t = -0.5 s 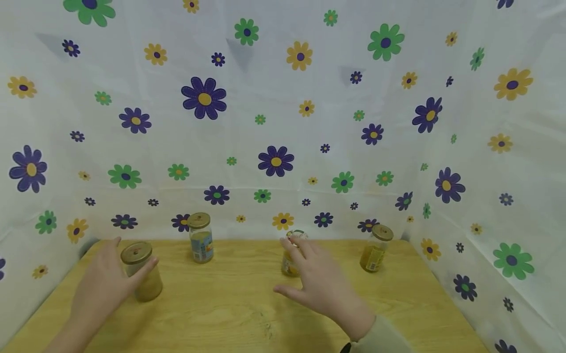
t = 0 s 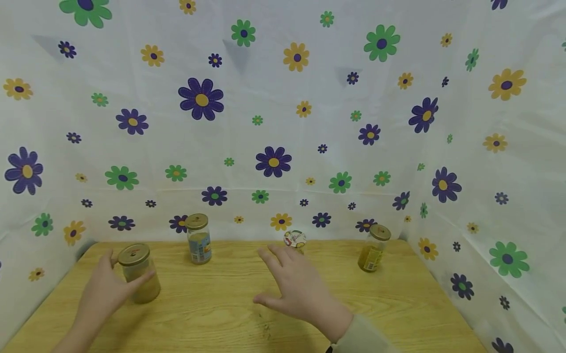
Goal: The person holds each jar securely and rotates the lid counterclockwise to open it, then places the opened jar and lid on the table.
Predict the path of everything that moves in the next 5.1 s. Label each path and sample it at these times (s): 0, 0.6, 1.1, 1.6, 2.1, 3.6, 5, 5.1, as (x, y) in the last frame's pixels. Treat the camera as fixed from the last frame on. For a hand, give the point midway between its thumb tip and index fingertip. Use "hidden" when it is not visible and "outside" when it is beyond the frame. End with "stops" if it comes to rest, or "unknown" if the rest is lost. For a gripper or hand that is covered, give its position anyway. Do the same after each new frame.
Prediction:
glass jar of pale fruit: (141, 277) (141, 277) (141, 277) (141, 277) (159, 280) (238, 281) (255, 292) (255, 292)
gold metal jar lid: (134, 254) (134, 254) (134, 254) (135, 255) (154, 257) (239, 260) (256, 267) (257, 268)
left hand: (133, 253) (143, 265) (143, 266) (146, 265) (164, 268) (238, 277) (255, 287) (256, 288)
right hand: (248, 267) (236, 273) (232, 279) (227, 284) (223, 284) (232, 258) (242, 262) (243, 262)

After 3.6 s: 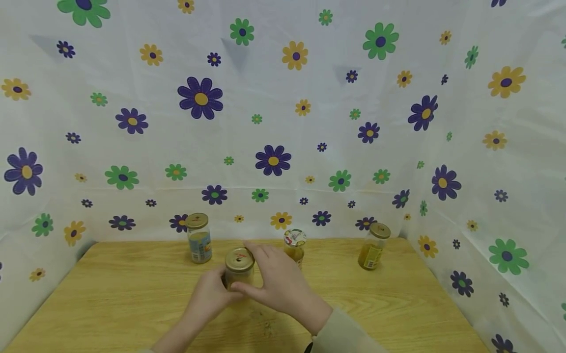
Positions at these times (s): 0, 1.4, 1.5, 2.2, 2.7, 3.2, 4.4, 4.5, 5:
glass jar of pale fruit: (239, 279) (256, 290) (256, 290) (261, 292) (264, 292) (269, 292) (279, 285) (281, 284) (290, 278)
gold metal jar lid: (239, 259) (257, 266) (258, 266) (262, 269) (266, 268) (271, 268) (331, 265) (337, 269) (355, 283)
left hand: (239, 276) (256, 286) (256, 287) (262, 289) (263, 289) (269, 288) (279, 285) (281, 284) (289, 278)
right hand: (232, 256) (242, 261) (243, 261) (247, 263) (251, 262) (257, 262) (312, 259) (318, 260) (335, 274)

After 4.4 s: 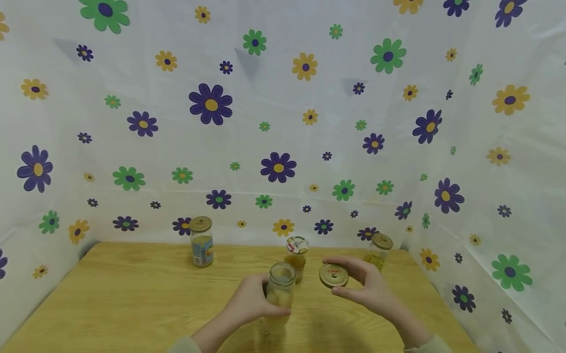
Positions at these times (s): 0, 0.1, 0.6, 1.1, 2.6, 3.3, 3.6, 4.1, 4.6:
glass jar of pale fruit: (280, 292) (283, 292) (292, 286) (299, 283) (323, 291) (340, 297) (341, 297) (343, 300) (355, 305)
gold metal jar lid: (333, 275) (339, 278) (357, 294) (368, 313) (370, 344) stops
left hand: (280, 293) (282, 292) (291, 285) (298, 283) (321, 293) (333, 297) (336, 295) (337, 297) (340, 304)
right hand: (315, 267) (320, 269) (337, 284) (348, 299) (350, 332) (350, 334) stops

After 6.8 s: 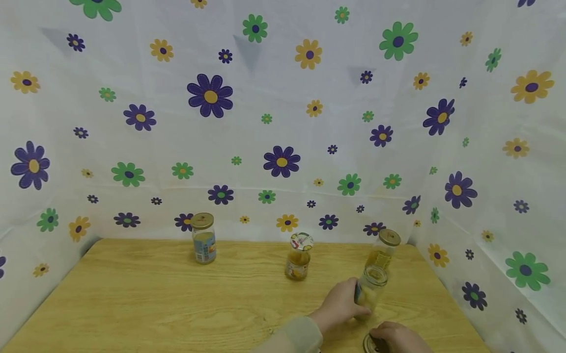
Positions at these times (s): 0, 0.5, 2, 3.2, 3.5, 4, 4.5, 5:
left hand: (353, 290) (344, 288) (279, 214) (206, 198) (200, 206) (201, 223) (204, 228) (204, 231)

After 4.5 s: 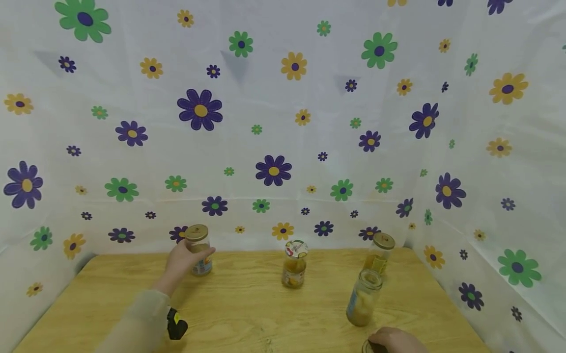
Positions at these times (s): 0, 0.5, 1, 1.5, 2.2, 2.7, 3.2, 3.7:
glass jar with blue label: (201, 255) (200, 255) (200, 254) (200, 254) (200, 255) (200, 255) (202, 263) (207, 267)
gold metal jar lid: (196, 232) (197, 232) (197, 232) (197, 232) (197, 232) (197, 233) (199, 240) (205, 242)

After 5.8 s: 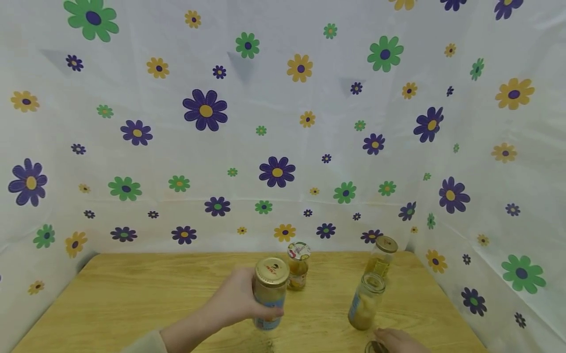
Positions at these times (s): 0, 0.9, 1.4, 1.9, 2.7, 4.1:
glass jar with blue label: (270, 298) (287, 322) (290, 328) (289, 333) (291, 337) (292, 345)
gold metal jar lid: (272, 271) (292, 295) (296, 300) (295, 303) (295, 309) (294, 322)
left hand: (273, 290) (291, 315) (296, 318) (294, 322) (295, 320) (296, 328)
right hand: (359, 331) (330, 297) (284, 285) (268, 292) (267, 302) (268, 319)

